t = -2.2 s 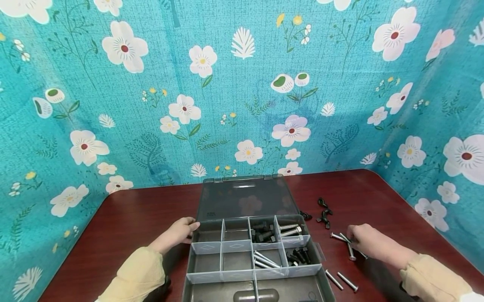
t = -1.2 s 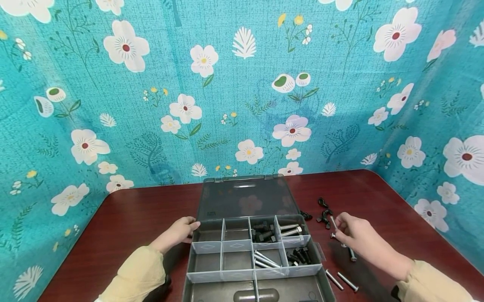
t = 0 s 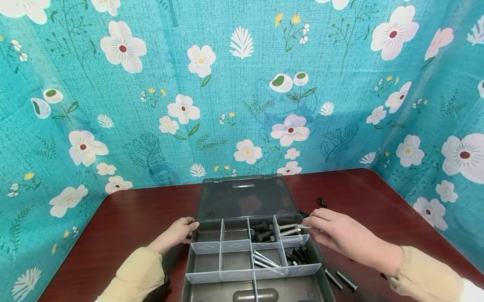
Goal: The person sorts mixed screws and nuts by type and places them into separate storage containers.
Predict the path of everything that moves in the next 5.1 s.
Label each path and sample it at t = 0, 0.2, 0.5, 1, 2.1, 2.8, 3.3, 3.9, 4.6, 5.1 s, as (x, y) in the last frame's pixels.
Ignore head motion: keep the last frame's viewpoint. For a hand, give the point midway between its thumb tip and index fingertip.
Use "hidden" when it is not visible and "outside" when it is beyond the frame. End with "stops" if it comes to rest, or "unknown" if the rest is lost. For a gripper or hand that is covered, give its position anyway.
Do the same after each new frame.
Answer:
long silver bolt: (304, 226) (296, 230) (282, 238) (268, 251) (267, 256) stops
right hand: (311, 231) (305, 232) (291, 239) (279, 250) (278, 248) (306, 243) (322, 230) (339, 232) (347, 241) (347, 239)

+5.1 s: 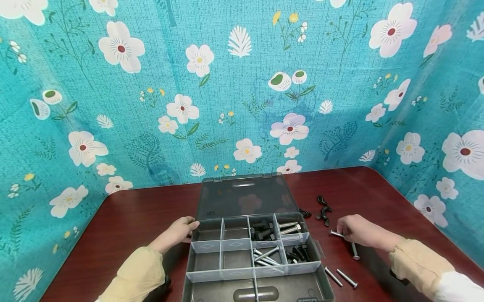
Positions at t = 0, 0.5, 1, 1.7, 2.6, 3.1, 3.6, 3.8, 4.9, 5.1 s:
long silver bolt: (340, 236) (336, 228) (326, 230) (313, 237) (287, 243) (270, 246) (265, 250) (264, 254) (267, 259) (267, 259)
right hand: (347, 237) (340, 230) (330, 231) (315, 238) (290, 246) (279, 252) (271, 254) (271, 255) (302, 252) (309, 248)

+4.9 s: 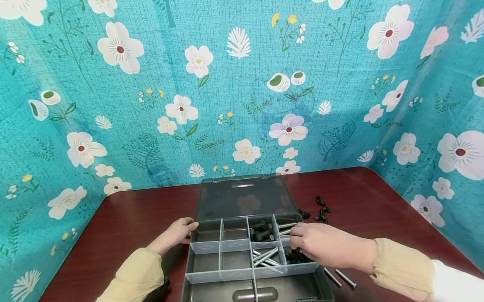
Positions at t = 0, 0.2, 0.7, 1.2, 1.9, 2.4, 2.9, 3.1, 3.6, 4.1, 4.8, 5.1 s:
short silver bolt: (333, 278) (333, 278) (333, 278) (333, 278) (333, 278) (329, 274) (331, 258) (330, 248) (319, 238) (304, 239) (282, 244) (270, 244)
right hand: (301, 252) (308, 248) (323, 248) (332, 259) (330, 272) (331, 274) (333, 258) (331, 249) (319, 238) (305, 241) (285, 247) (274, 247)

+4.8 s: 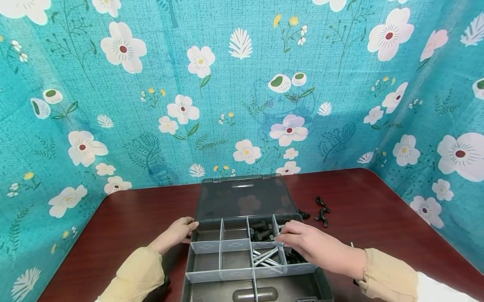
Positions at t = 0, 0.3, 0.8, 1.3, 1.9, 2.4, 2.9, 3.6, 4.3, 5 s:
short silver bolt: (282, 243) (271, 244) (260, 242) (245, 227) (236, 223) (237, 231) (240, 236) stops
right hand: (285, 246) (274, 247) (263, 245) (246, 228) (235, 222) (236, 229) (246, 236) (274, 244) (306, 242) (333, 235)

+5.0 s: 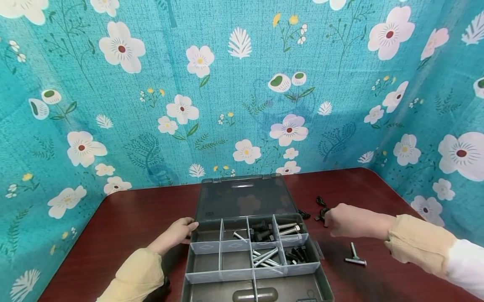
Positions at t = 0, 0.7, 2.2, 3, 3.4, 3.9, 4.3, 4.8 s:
short silver bolt: (353, 250) (353, 250) (334, 227) (312, 231) (298, 231) (280, 231) (265, 231) (250, 222)
right hand: (334, 236) (355, 240) (335, 229) (315, 234) (305, 235) (287, 236) (268, 234) (251, 223)

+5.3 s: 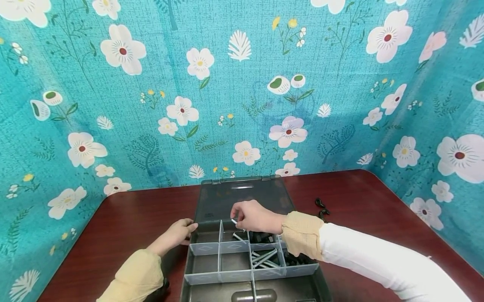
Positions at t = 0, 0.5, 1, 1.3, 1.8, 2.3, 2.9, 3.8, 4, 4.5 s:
short silver bolt: (237, 223) (238, 237) stops
right hand: (238, 223) (243, 223) (259, 239) (273, 241) (300, 242) (318, 241) (332, 237) (332, 238) (332, 239) (328, 235)

